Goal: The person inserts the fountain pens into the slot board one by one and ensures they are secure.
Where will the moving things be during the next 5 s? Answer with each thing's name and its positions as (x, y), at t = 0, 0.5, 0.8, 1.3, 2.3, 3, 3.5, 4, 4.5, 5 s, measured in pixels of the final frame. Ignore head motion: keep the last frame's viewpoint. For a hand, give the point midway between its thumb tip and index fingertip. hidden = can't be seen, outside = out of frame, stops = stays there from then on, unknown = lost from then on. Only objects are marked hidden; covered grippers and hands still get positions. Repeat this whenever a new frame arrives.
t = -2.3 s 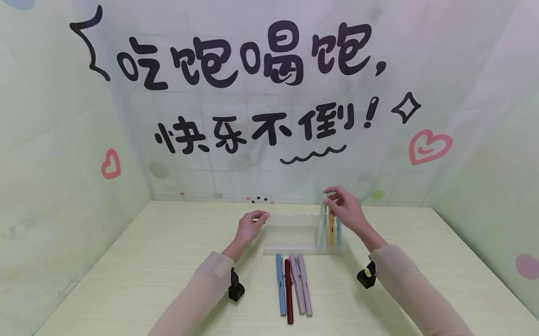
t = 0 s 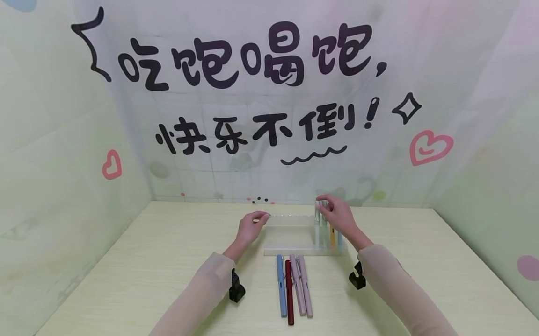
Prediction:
lilac fountain pen: (306, 286) (306, 286) (306, 286) (306, 286) (306, 286) (306, 286) (314, 289) (317, 288) (319, 287) (317, 277)
right hand: (309, 203) (308, 203) (308, 202) (308, 208) (296, 252) (293, 261) (295, 263) (294, 265) (296, 261) (298, 251)

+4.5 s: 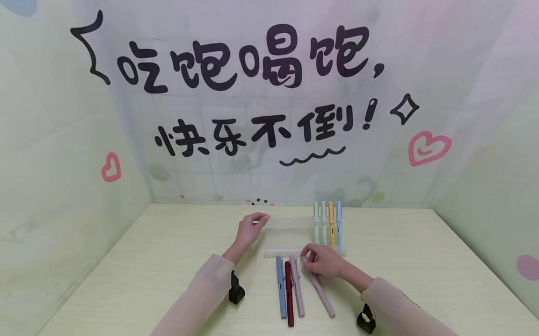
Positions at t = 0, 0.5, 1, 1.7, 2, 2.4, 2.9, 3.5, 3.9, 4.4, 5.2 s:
lilac fountain pen: (318, 287) (316, 278) (317, 268) (317, 244) (317, 234) (316, 224) (313, 219) (309, 224) stops
right hand: (295, 262) (298, 252) (301, 240) (304, 218) (305, 209) (307, 200) (306, 198) (302, 205) stops

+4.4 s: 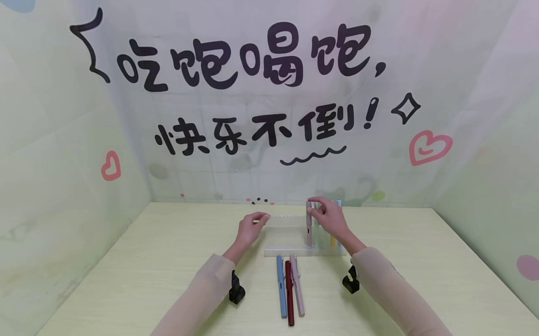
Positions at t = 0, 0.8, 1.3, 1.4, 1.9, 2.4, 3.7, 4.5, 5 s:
lilac fountain pen: (297, 286) (297, 286) (297, 286) (297, 286) (297, 286) (297, 286) (297, 286) (303, 286) (308, 288)
right hand: (300, 204) (301, 204) (301, 204) (301, 203) (301, 212) (302, 230) (291, 258) (290, 263) (289, 266)

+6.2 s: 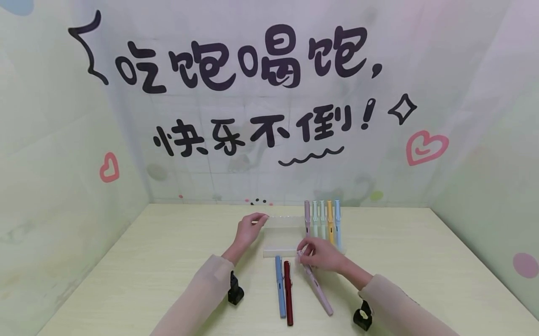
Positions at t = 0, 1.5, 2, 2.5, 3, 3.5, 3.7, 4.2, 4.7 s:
lilac fountain pen: (315, 283) (311, 235) (306, 224) (304, 221) (302, 225) stops
right hand: (291, 256) (300, 209) (299, 198) (296, 198) (293, 204) stops

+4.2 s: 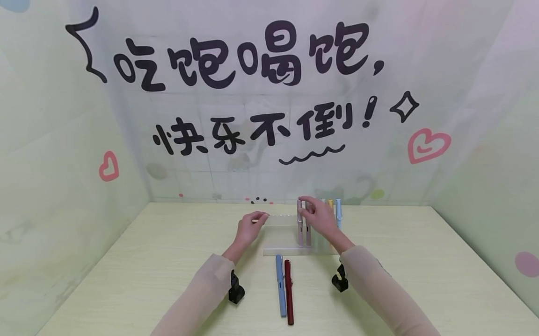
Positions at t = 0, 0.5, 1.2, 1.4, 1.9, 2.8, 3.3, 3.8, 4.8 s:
dark red fountain pen: (289, 292) (289, 292) (289, 292) (289, 292) (289, 292) (289, 292) (288, 292) (297, 291) (307, 289)
right hand: (292, 204) (293, 204) (294, 202) (295, 206) (293, 235) (280, 263) (280, 266) (283, 265) (286, 263)

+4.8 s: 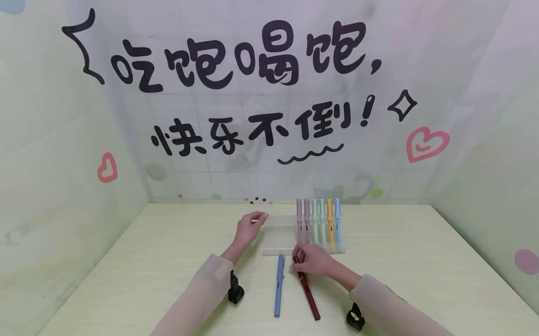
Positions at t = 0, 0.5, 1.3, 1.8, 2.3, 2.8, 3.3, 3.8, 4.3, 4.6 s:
dark red fountain pen: (307, 288) (309, 283) (307, 257) (304, 245) (300, 228) (297, 218) (294, 221) stops
right hand: (286, 263) (288, 254) (293, 229) (292, 218) (290, 202) (291, 195) (286, 200) (285, 202) stops

